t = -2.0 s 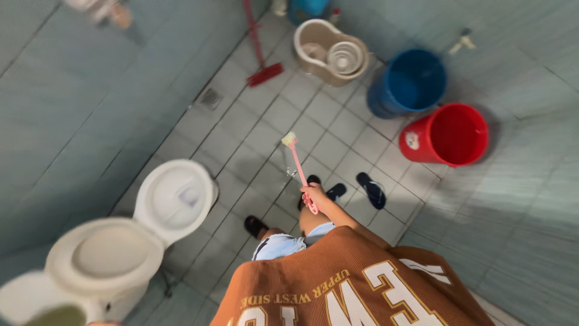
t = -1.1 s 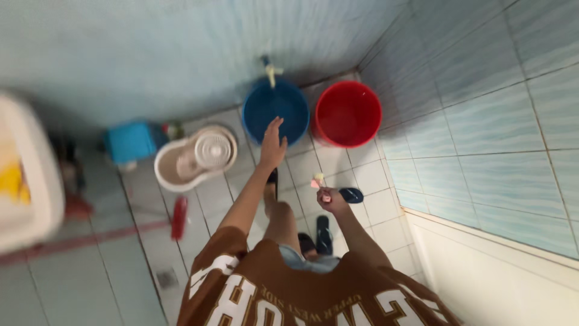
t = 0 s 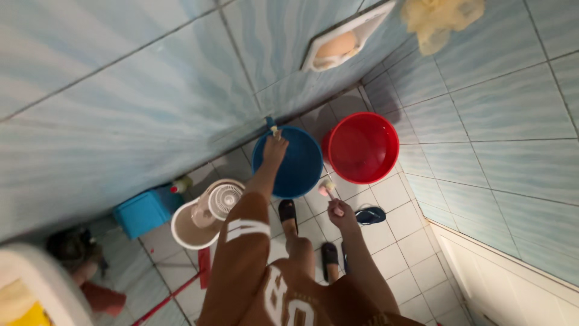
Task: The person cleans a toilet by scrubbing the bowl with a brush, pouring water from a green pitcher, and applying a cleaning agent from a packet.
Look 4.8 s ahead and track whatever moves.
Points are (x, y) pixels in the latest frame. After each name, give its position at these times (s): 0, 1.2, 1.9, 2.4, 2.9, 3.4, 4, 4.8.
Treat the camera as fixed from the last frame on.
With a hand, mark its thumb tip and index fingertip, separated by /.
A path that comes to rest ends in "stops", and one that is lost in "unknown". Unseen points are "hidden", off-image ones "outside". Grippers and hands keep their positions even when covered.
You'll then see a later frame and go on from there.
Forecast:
pink toilet brush: (332, 197) (352, 243) (237, 256) (199, 257) (204, 265) (217, 283) (221, 288) (229, 282)
left hand: (287, 141)/(288, 139) outside (268, 323)/(261, 325) outside (266, 324)/outside outside outside outside
right hand: (334, 195)/(331, 195) (352, 246)/(354, 251) (262, 261)/(252, 252) (214, 253)/(205, 247) (215, 263)/(220, 252) (221, 274)/(218, 272) (234, 285)/(231, 280) (249, 284)/(244, 277)

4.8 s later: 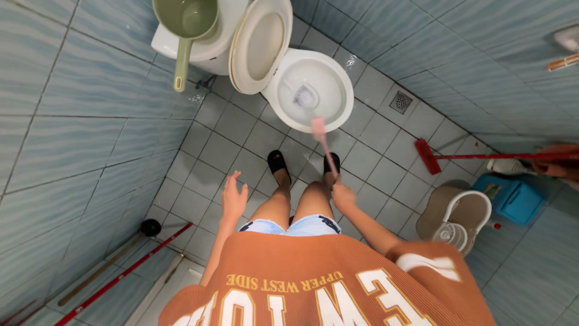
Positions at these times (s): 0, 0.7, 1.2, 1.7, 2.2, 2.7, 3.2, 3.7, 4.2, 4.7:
pink toilet brush: (328, 156) (319, 155) (337, 165) (399, 140) (477, 151) (479, 162) (441, 156) (411, 158) (404, 143) (405, 150)
pink and white cleaner packet: outside outside outside outside outside outside (572, 149) (457, 143) (402, 176) (408, 175)
left hand: (245, 185)/(239, 172) (257, 174)/(254, 162) (328, 176)/(328, 184) (393, 170)/(387, 174) (459, 180)/(448, 184) (459, 193)/(450, 197) (415, 191)/(415, 194) (411, 207)/(401, 209) (413, 198)/(406, 189) (404, 201)/(402, 196)
right hand: (334, 186)/(336, 177) (322, 178)/(326, 172) (332, 198)/(330, 192) (464, 191)/(464, 187) outside outside outside (497, 140)/(494, 135) (431, 170)/(422, 171) (423, 195)/(421, 179)

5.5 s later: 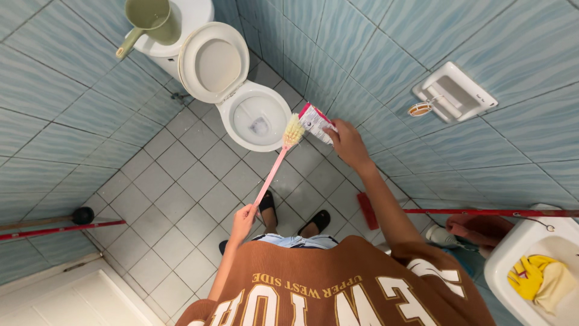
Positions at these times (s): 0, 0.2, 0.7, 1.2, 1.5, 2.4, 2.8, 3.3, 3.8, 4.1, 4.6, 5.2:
pink toilet brush: (274, 169) (274, 170) (272, 170) (272, 170) (272, 170) (274, 171) (277, 167) (283, 165) (286, 159) (308, 157) (340, 181) (318, 173)
pink and white cleaner packet: (317, 122) (314, 120) (303, 120) (299, 116) (302, 113) (299, 124) (308, 118) (327, 108) (360, 134) (410, 181) (532, 277) (511, 256)
left hand: (255, 205)/(257, 217) (255, 206)/(258, 217) (254, 207)/(257, 218) (254, 207)/(257, 217) (254, 208)/(257, 218) (257, 205)/(259, 216) (259, 204)/(261, 214) (263, 201)/(264, 212) (262, 189)/(260, 201) (278, 183)/(274, 196) (308, 196)/(300, 205) (296, 203)/(293, 212)
right hand: (326, 129)/(330, 125) (323, 124)/(328, 120) (311, 122)/(317, 118) (306, 118)/(311, 112) (310, 115)/(314, 108) (306, 125)/(307, 117) (315, 121)/(319, 115) (336, 112)/(341, 109) (366, 145)/(366, 143) (417, 194)/(415, 192) (533, 281)/(533, 282) (518, 259)/(533, 275)

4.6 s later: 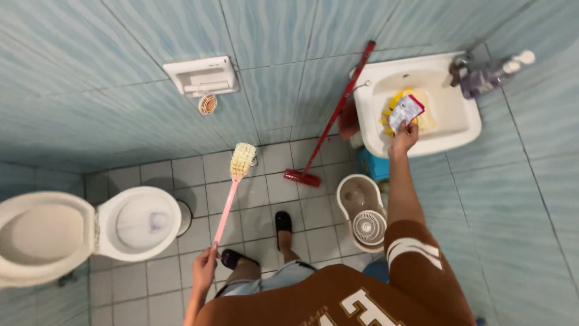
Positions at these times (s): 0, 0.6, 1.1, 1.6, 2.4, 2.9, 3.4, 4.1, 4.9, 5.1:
pink toilet brush: (227, 206) (209, 220) (182, 249) (138, 285) (122, 287) (128, 298) (144, 295) (137, 296) (140, 273) (120, 269)
pink and white cleaner packet: (406, 111) (388, 111) hidden hidden hidden hidden hidden hidden hidden hidden
left hand: (215, 245)/(220, 257) (216, 258)/(225, 265) (190, 287)/(208, 290) (147, 316)/(166, 311) outside outside outside outside outside outside
right hand: (403, 117)/(404, 116) (390, 109)/(407, 108) (225, 257)/(225, 250) (168, 319)/outside (148, 281)/(144, 274) (152, 297)/(143, 288) (177, 294)/(166, 291) (166, 302)/(161, 296) (157, 272)/(157, 267) (147, 271)/(154, 265)

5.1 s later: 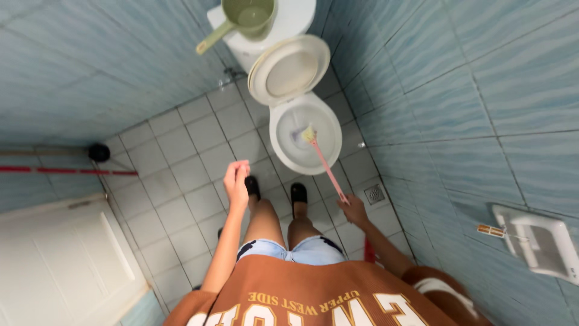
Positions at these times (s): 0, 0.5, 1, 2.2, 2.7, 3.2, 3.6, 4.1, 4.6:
pink toilet brush: (326, 165) (337, 159) (341, 174) (349, 210) (338, 193) (342, 200) (333, 193) (337, 193) (337, 187)
left hand: (242, 166)/(246, 165) (276, 16)/(277, 22) (299, 9)/(301, 11) (320, 141)/(320, 143) (224, 167)/(225, 166) (292, 162)/(295, 162) (300, 160)/(303, 161) stops
right hand: (336, 200)/(338, 200) (326, 214)/(327, 218) (312, 222)/(312, 227) (338, 242)/(343, 242) (336, 223)/(341, 212) (330, 227)/(341, 216) (331, 218)/(338, 216) (336, 217)/(338, 213) (330, 208)/(333, 206)

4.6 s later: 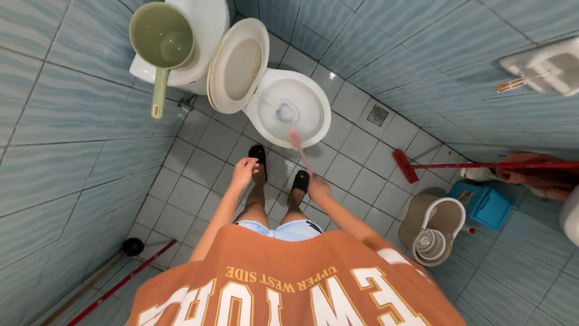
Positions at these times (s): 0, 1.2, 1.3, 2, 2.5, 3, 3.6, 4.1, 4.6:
pink toilet brush: (305, 158) (312, 164) (315, 164) (320, 161) (318, 153) (323, 145) (321, 158) (326, 153) (314, 151)
left hand: (254, 157)/(259, 157) (252, 153)/(255, 154) (252, 152)/(255, 153) (252, 150)/(255, 151) (252, 149)/(255, 150) (252, 147)/(254, 148) (254, 144)/(254, 146) (247, 141)/(249, 143) (250, 140)/(252, 142)
right hand: (310, 180)/(313, 176) (311, 195)/(317, 184) (311, 196)/(318, 184) (316, 194)/(322, 184) (305, 187)/(318, 174) (312, 178)/(322, 170) (313, 188)/(323, 177) (321, 184)/(332, 168) (317, 184)/(322, 170)

